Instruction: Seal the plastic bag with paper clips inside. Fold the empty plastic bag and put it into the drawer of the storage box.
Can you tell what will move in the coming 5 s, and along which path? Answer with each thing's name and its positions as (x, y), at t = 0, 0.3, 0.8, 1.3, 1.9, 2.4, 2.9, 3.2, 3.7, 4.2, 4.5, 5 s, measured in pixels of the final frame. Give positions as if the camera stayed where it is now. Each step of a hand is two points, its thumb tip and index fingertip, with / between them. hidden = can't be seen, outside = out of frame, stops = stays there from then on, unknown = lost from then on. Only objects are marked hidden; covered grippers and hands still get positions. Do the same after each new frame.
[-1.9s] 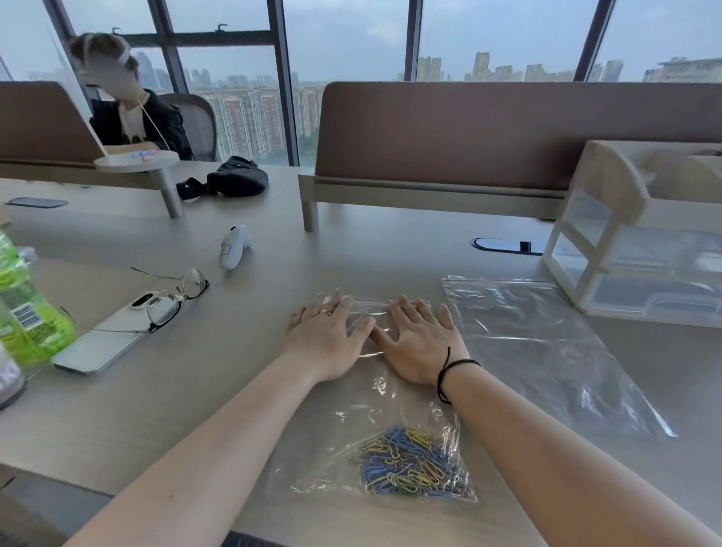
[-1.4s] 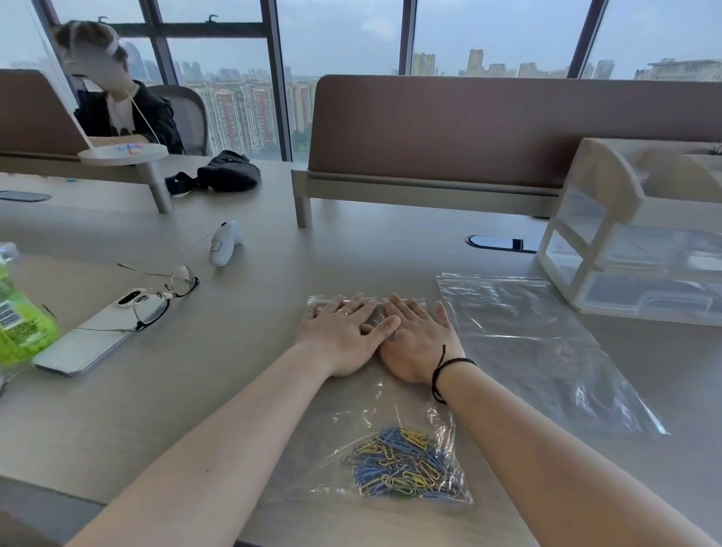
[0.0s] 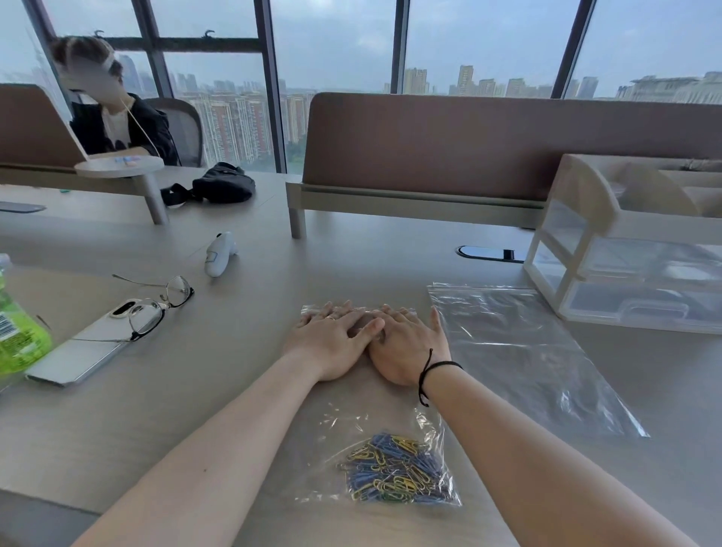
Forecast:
clear zip bag with paper clips: (363, 406) (356, 402) (356, 402) (359, 404) (359, 401) (360, 398) (357, 393) (356, 380) (333, 363) (342, 349) stops
left hand: (379, 322)/(364, 307) (345, 323)/(326, 307) (343, 323)/(327, 306) (341, 320)/(327, 306) (344, 324)/(327, 304) (349, 325)/(331, 306) (344, 429)/(352, 372) (333, 417)/(345, 366) (346, 420)/(356, 367) (365, 397)/(366, 353) (373, 386)/(379, 343) (496, 438)/(475, 377)
right hand: (371, 326)/(370, 307) (365, 326)/(375, 308) (345, 320)/(349, 302) (338, 319)/(338, 308) (385, 322)/(390, 311) (385, 324)/(398, 308) (380, 408)/(377, 362) (372, 400)/(373, 358) (344, 381)/(352, 344) (429, 384)/(435, 333) (494, 409)/(502, 366) (510, 410)/(531, 362)

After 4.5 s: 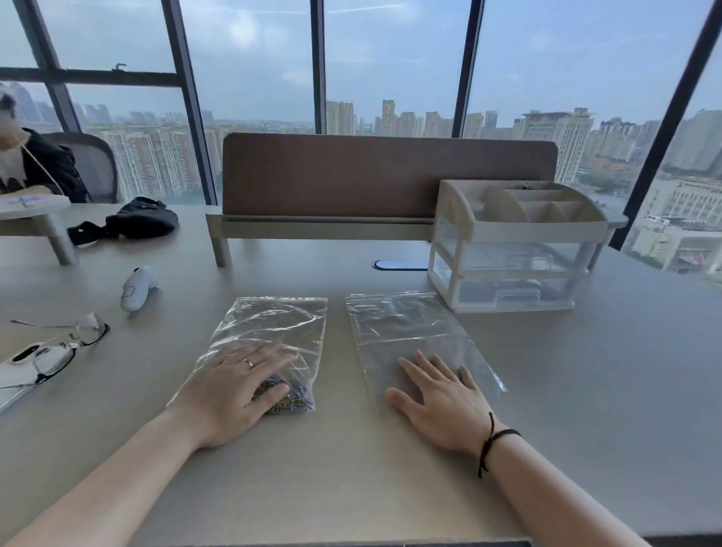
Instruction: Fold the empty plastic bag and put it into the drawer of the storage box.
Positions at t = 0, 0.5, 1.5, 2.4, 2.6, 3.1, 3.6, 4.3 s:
empty clear zip bag: (415, 344) (407, 344) (414, 338) (415, 337) (417, 347) (424, 363) (432, 355) (431, 366)
left hand: (284, 383)/(295, 350) (391, 411)/(379, 367) (418, 399)/(392, 371) (396, 388)/(403, 379) (389, 373)/(386, 375) (362, 388)/(363, 391) (365, 316)/(377, 323) (430, 400)/(425, 392)
right hand: (391, 388)/(401, 354) (402, 386)/(421, 347) (465, 372)/(456, 349) (467, 365)/(469, 350) (465, 400)/(470, 363) (484, 388)/(490, 395) (480, 302)/(477, 320) (463, 347)/(464, 333)

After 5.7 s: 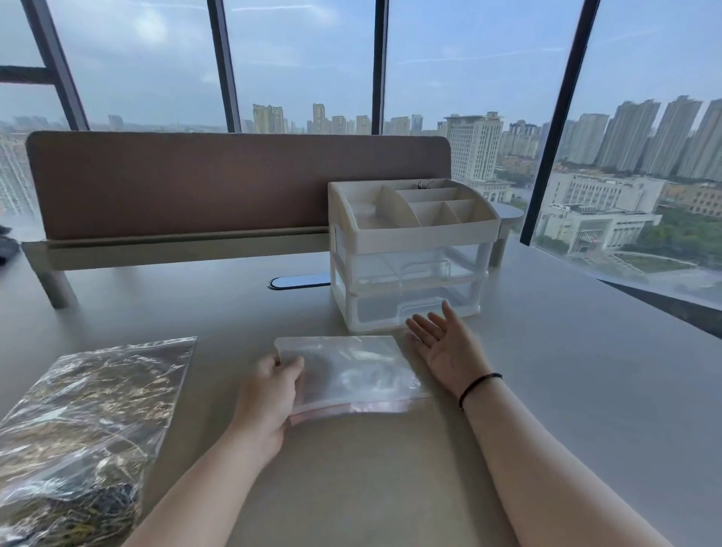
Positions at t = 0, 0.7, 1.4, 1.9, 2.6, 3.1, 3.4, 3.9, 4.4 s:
empty clear zip bag: (347, 374) (328, 356) (447, 283) (434, 319) (437, 315) (409, 302) stops
translucent plastic drawer: (411, 301) (428, 310) (450, 334) (452, 333) (452, 331) (433, 311) (420, 301) stops
left hand: (305, 360)/(311, 362) (289, 361)/(297, 333) (413, 291)/(409, 263) (412, 327)/(414, 317) (397, 313)/(400, 325) (380, 345)/(366, 319) (390, 348)/(363, 310) (390, 346)/(356, 312) (326, 412)/(336, 394)
right hand: (439, 304)/(424, 318) (442, 312)/(432, 321) (461, 335)/(452, 342) (455, 338)/(450, 346) (454, 339)/(439, 346) (445, 321)/(436, 322) (427, 307)/(425, 307) (408, 312)/(406, 309) (334, 389)/(320, 370)

